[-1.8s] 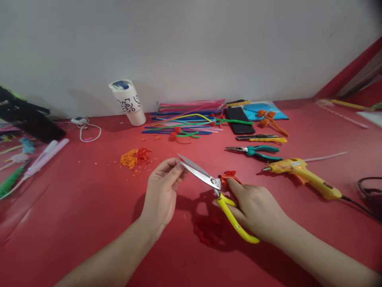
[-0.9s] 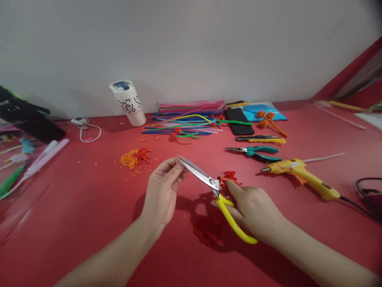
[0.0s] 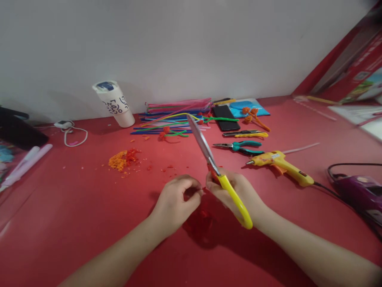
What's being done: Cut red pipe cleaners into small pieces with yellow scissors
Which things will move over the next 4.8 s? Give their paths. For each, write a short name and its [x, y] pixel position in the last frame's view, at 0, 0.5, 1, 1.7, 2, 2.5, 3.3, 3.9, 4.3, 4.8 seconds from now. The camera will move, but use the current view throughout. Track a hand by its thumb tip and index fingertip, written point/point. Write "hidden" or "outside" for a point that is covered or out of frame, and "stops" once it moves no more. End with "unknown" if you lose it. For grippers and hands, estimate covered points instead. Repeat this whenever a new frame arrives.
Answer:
yellow-handled scissors: [217, 171] [226, 157] [219, 162] [210, 177] [209, 179] [206, 181] [205, 184] [205, 184] [205, 181] [219, 171]
small red pipe cleaner piece: [204, 190] [215, 170] hidden hidden hidden hidden hidden hidden hidden hidden
small red pipe cleaner piece: hidden hidden hidden [202, 188] [203, 190] [177, 164] [168, 160] [167, 159] [169, 160] [204, 190]
left hand: [198, 192]/[202, 195] [193, 184]/[194, 190] [203, 203]/[205, 203] [201, 189]/[201, 192] [200, 194]/[203, 195] [178, 170]/[178, 167] [170, 165]/[171, 164] [170, 165]/[171, 163] [171, 166]/[172, 166] [202, 191]/[206, 196]
right hand: [210, 184]/[214, 188] [219, 172]/[222, 177] [223, 171]/[227, 169] [208, 191]/[209, 193] [204, 192]/[210, 194] [205, 194]/[215, 185] [204, 195]/[217, 189] [204, 195]/[218, 190] [204, 190]/[218, 190] [207, 187]/[208, 187]

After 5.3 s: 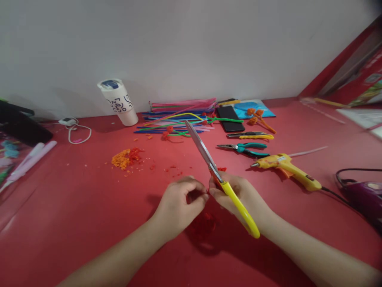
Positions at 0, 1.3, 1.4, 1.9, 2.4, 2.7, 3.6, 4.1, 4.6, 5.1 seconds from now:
yellow-handled scissors: [220, 179] [209, 186] [208, 186] [208, 187] [214, 177] [224, 171] [209, 184] stops
small red pipe cleaner piece: [208, 192] [172, 159] [172, 159] [172, 159] [190, 171] [209, 193] [173, 161] [171, 160] stops
left hand: [204, 196]/[211, 199] [174, 165]/[174, 164] [174, 165]/[174, 164] [174, 165]/[174, 164] [190, 176]/[191, 176] [209, 195]/[210, 200] [176, 167]/[176, 169] [173, 166]/[174, 166] stops
right hand: [214, 192]/[217, 195] [209, 195]/[218, 190] [209, 195]/[217, 189] [209, 196]/[219, 193] [206, 188]/[216, 192] [211, 186]/[212, 189] [208, 195]/[217, 189] stops

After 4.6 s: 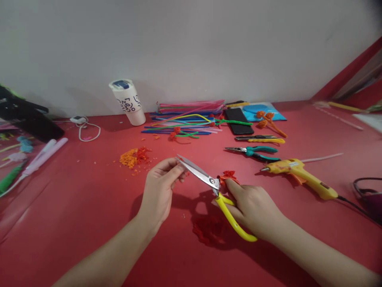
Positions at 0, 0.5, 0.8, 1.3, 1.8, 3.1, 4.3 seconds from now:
yellow-handled scissors: [216, 189] [217, 189] [221, 182] [232, 182] [223, 179] [211, 189] [232, 176]
small red pipe cleaner piece: [180, 160] [181, 160] [197, 169] [217, 193] [199, 171] [177, 161] [215, 187]
left hand: [183, 167]/[184, 166] [183, 165]/[183, 165] [197, 174]/[197, 174] [217, 198]/[217, 199] [200, 179]/[199, 179] [180, 167]/[179, 169] [216, 193]/[217, 196]
right hand: [219, 198]/[228, 196] [217, 198]/[230, 197] [216, 192]/[225, 195] [221, 194]/[227, 197] [221, 190]/[231, 191] [214, 198]/[225, 195] [220, 192]/[226, 194]

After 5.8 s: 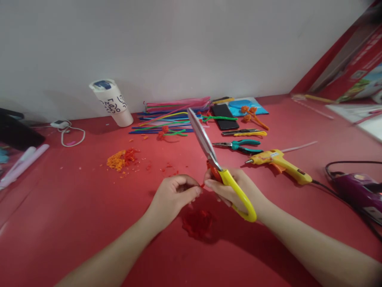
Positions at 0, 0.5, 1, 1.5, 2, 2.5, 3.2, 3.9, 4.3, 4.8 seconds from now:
yellow-handled scissors: [220, 167] [218, 177] [212, 174] [212, 176] [223, 155] [219, 154] [212, 163] [209, 166] [204, 177] [210, 176]
small red pipe cleaner piece: [202, 186] [201, 188] [196, 180] [201, 186] hidden hidden hidden hidden hidden hidden
small red pipe cleaner piece: hidden hidden hidden hidden hidden hidden hidden [199, 202] [199, 189] [199, 184]
left hand: [200, 190]/[199, 194] [201, 192]/[203, 193] [195, 185]/[197, 189] [200, 186]/[203, 194] [175, 170]/[173, 176] [186, 186]/[191, 184] [199, 211]/[207, 215] [199, 204]/[204, 201] [198, 194]/[196, 187] [199, 188]/[199, 190]
right hand: [207, 183]/[210, 186] [206, 187]/[206, 189] [208, 188]/[210, 189] [205, 190]/[207, 192] [226, 166]/[233, 171] [225, 168]/[229, 170] [214, 176]/[224, 177] [212, 178]/[219, 180] [206, 192]/[207, 193] [203, 189]/[210, 187]

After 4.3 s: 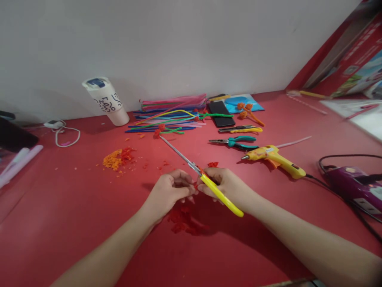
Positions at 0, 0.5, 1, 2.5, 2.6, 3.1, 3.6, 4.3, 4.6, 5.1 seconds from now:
yellow-handled scissors: [201, 174] [206, 173] [200, 183] [201, 181] [200, 181] [215, 162] [204, 173] [198, 179] stops
small red pipe cleaner piece: [196, 186] [195, 181] [164, 160] [161, 158] [161, 158] [197, 183] [199, 188] [162, 159] stops
left hand: [195, 191]/[193, 184] [195, 185]/[195, 187] [167, 164]/[166, 163] [166, 163]/[167, 162] [166, 162]/[167, 162] [195, 185]/[197, 189] [201, 194]/[200, 193] [165, 163]/[166, 165] stops
right hand: [202, 189]/[204, 189] [199, 186]/[206, 184] [201, 191]/[209, 184] [201, 192]/[213, 188] [201, 191]/[214, 188] [201, 179]/[200, 179] [200, 187]/[206, 189] [199, 189]/[209, 182] [200, 190]/[211, 183] [199, 191]/[211, 185]

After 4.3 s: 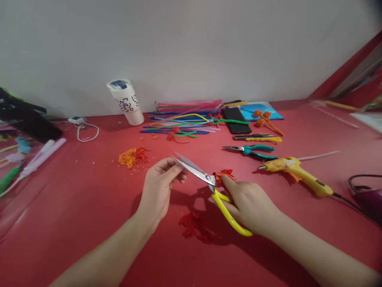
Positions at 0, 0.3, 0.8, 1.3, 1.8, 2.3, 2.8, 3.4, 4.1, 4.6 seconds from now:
yellow-handled scissors: [212, 185] [213, 185] [213, 186] [215, 180] [228, 175] [225, 177] [219, 181] [213, 186] [213, 186] [216, 181]
small red pipe cleaner piece: [179, 162] [179, 161] [178, 160] [187, 165] [216, 195] [212, 194] [192, 168] [178, 160] [178, 160] [183, 161]
left hand: [182, 166]/[183, 167] [181, 165]/[182, 169] [181, 164]/[182, 167] [189, 169]/[190, 171] [216, 197]/[218, 201] [208, 189]/[207, 195] [193, 174]/[191, 172] [181, 166]/[180, 166] [181, 165]/[181, 164] [185, 166]/[185, 168]

